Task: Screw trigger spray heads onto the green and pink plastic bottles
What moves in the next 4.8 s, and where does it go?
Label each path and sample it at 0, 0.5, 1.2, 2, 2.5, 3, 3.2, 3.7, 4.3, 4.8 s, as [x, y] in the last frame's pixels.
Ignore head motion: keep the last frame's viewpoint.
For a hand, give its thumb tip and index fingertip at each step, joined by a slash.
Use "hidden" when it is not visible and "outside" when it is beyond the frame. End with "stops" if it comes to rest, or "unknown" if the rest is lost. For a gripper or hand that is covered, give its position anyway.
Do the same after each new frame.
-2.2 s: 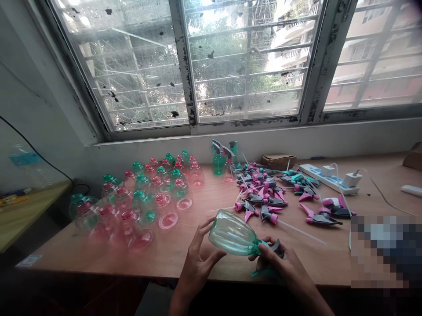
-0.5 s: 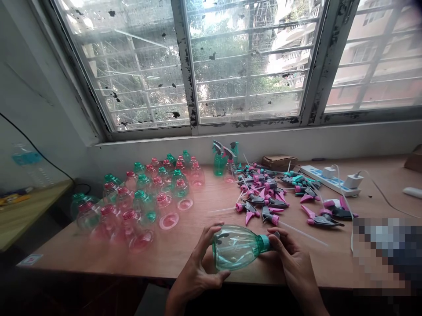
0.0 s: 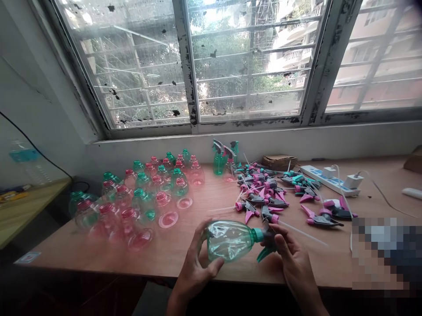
green spray bottle with teal trigger: [232, 241] [217, 205] [207, 145] [211, 148] [215, 151] [210, 156] stops
clear pink plastic bottle: [196, 176] [196, 176] [196, 176] [196, 176] [196, 176] [199, 178] [201, 179] [208, 183] [213, 213] [220, 225]
pink and grey trigger spray head: [249, 209] [249, 209] [249, 209] [249, 209] [249, 209] [249, 209] [249, 209] [249, 222] [279, 219] [295, 223]
left hand: [221, 257]/[211, 221] [223, 227]/[195, 197] [207, 148]/[202, 145] [209, 150]/[204, 148] [211, 157]/[207, 156] [217, 154]/[214, 151] unknown
right hand: [274, 232]/[269, 226] [265, 235]/[257, 233] unknown

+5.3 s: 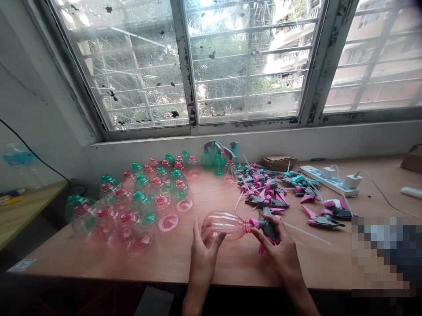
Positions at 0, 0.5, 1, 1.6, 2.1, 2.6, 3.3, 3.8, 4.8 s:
pink and grey trigger spray head: [266, 230] [263, 245] [265, 245] [263, 249] [263, 250] [263, 251] [269, 248] stops
left hand: [219, 228]/[202, 214] [223, 233]/[209, 215] [225, 235]/[209, 223] [223, 233]/[209, 222] [225, 230]/[212, 223] [219, 228]/[209, 225] [230, 239]/[215, 216] [229, 241]/[214, 217] [230, 244]/[213, 217]
right hand: [254, 228]/[261, 216] [251, 235]/[258, 236] [252, 238]/[255, 221] [248, 244]/[247, 243] [248, 245]/[251, 241] [247, 249]/[250, 240] [255, 242]/[256, 242] stops

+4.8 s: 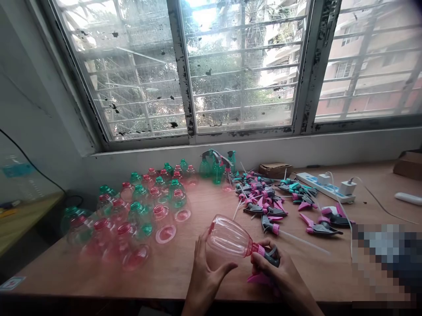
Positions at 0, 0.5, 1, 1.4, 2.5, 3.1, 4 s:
left hand: [229, 255]/[211, 227] [229, 256]/[212, 227] [227, 255]/[211, 229] [225, 255]/[211, 227] [225, 253]/[210, 229] [221, 250]/[208, 232] [226, 254]/[211, 227]

